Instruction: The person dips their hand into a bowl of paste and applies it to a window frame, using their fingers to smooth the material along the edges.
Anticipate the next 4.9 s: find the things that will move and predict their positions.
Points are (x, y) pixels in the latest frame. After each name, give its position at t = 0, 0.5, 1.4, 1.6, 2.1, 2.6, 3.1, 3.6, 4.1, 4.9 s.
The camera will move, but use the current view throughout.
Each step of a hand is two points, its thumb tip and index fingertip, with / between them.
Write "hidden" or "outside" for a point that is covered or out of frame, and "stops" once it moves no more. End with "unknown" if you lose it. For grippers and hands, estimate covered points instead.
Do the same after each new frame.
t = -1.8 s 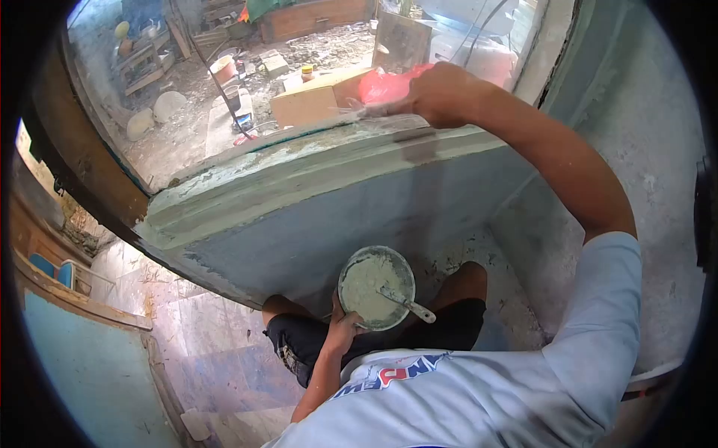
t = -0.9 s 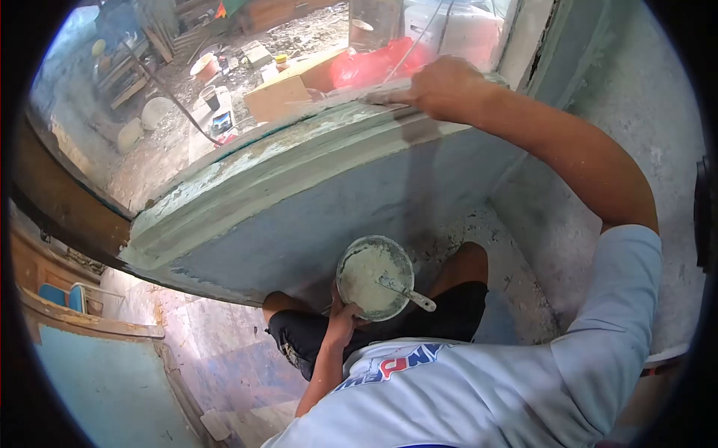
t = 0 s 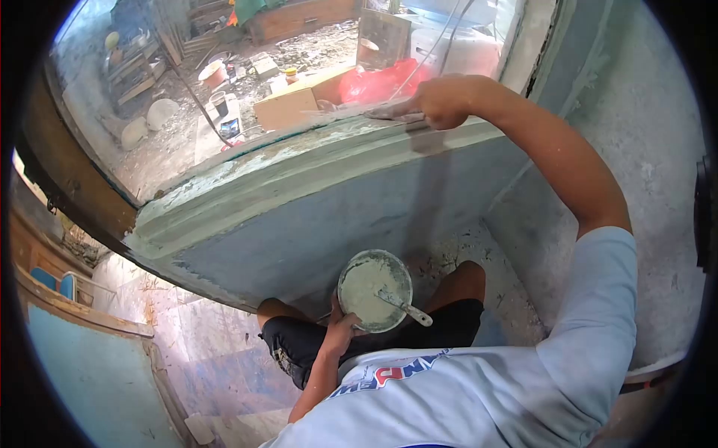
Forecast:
right hand: (433, 115)/(386, 115) (449, 92)/(400, 101) (383, 118)/(335, 128) (408, 116)/(359, 121) (481, 111)/(440, 102) (469, 117)/(437, 94) (384, 138)/(358, 122) (366, 149)/(341, 126) (392, 142)/(377, 117) (351, 155)/(332, 132)

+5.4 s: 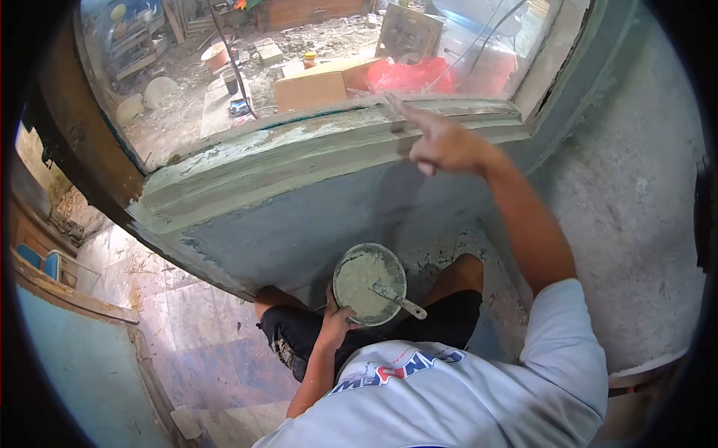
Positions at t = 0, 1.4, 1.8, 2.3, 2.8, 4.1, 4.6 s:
round bowl of paste with a putty knife: (369, 284) (371, 286) (370, 283) (370, 284) (372, 283) (375, 267) (375, 265)
left hand: (353, 312)/(337, 279) (354, 314)/(339, 281) (353, 311)/(337, 277) (353, 312)/(337, 279) (355, 311)/(338, 278) (362, 305)/(343, 274) (368, 305)/(344, 276)
right hand: (416, 153)/(392, 106) (418, 134)/(379, 109) (435, 113)/(397, 108) (428, 103)/(386, 111) (428, 102)/(387, 111) (383, 270)/(366, 246) (369, 262)/(367, 241)

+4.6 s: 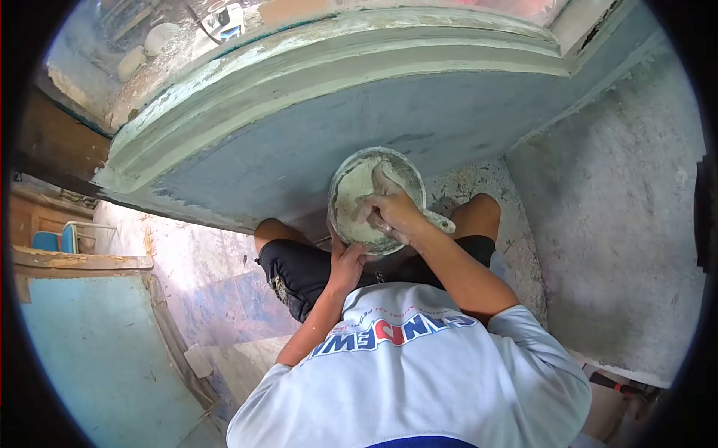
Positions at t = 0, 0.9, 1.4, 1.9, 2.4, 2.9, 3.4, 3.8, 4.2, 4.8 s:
round bowl of paste with a putty knife: (376, 200) (361, 201) (373, 208) (376, 210) (375, 209) (369, 210) (373, 210) (374, 208) (378, 210) (373, 213)
right hand: (364, 199)/(367, 173) (393, 183)/(363, 137) (368, 47)/(345, 11) (412, 12)/(362, 14) outside/(360, 7) outside/(350, 13) outside/(326, 21) (431, 1)/(371, 17) (463, 5)/(400, 1) (423, 1)/(358, 11)

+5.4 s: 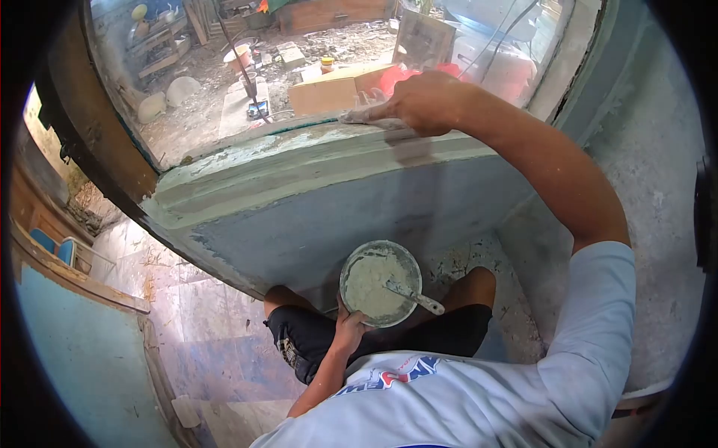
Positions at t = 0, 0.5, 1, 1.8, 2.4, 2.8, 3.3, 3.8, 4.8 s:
round bowl of paste with a putty knife: (380, 283) (380, 284) (384, 285) (384, 284) (384, 284) (386, 283) (390, 282) (392, 271) (392, 275)
left hand: (364, 317)/(348, 285) (363, 318)/(347, 285) (366, 318)/(352, 286) (366, 316)/(351, 284) (366, 318)/(351, 285) (369, 316)/(356, 283) (371, 314)/(358, 281) (376, 306)/(360, 274) (378, 312)/(356, 278)
right hand: (414, 107)/(368, 119) (406, 106)/(357, 121) (403, 107)/(353, 122) (415, 112)/(397, 121) (400, 100)/(351, 112) (435, 103)/(389, 116) (518, 109)/(478, 110) (428, 265)/(409, 240) (377, 277)/(369, 257)

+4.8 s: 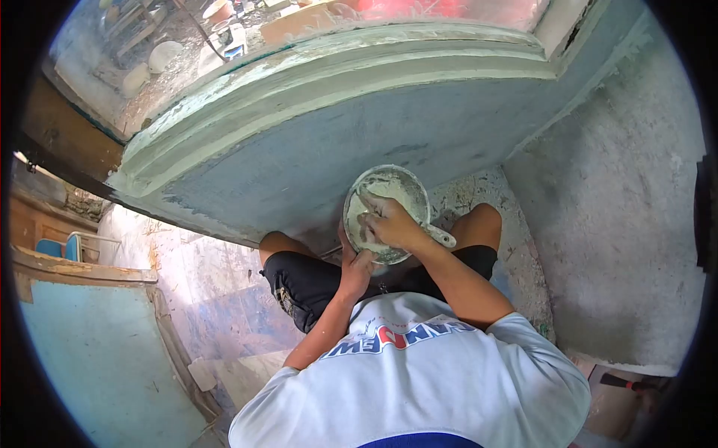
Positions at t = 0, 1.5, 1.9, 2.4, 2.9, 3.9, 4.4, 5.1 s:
round bowl of paste with a putty knife: (386, 214) (370, 213) (369, 216) (369, 217) (363, 216) (361, 220) (365, 220) (369, 220)
left hand: (371, 255)/(347, 218) (355, 256)/(347, 228) (355, 259)/(340, 224) (353, 259)/(335, 224) (349, 259)/(330, 223) (347, 262)/(327, 225) (351, 262)/(330, 225) (353, 261)/(333, 224)
right hand: (367, 217)/(358, 195) (386, 246)/(370, 245) (335, 125)/(303, 86) (337, 55)/(282, 55) (335, 29)/(282, 55) (339, 22)/(301, 46) (317, 23)/(273, 53) (340, 12)/(269, 39)

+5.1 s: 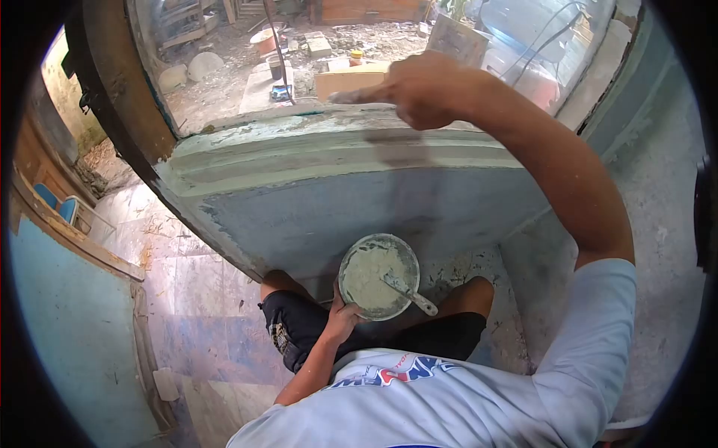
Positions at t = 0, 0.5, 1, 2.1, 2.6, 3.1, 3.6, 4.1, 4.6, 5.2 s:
right hand: (414, 96)/(349, 99) (422, 111)/(374, 115) (418, 104)/(363, 110) (401, 84)/(339, 95) (378, 91)/(327, 107) (438, 108)/(389, 113) (487, 114)/(446, 117) (405, 127)/(351, 101) (410, 104)/(356, 112) (371, 102)/(330, 111)

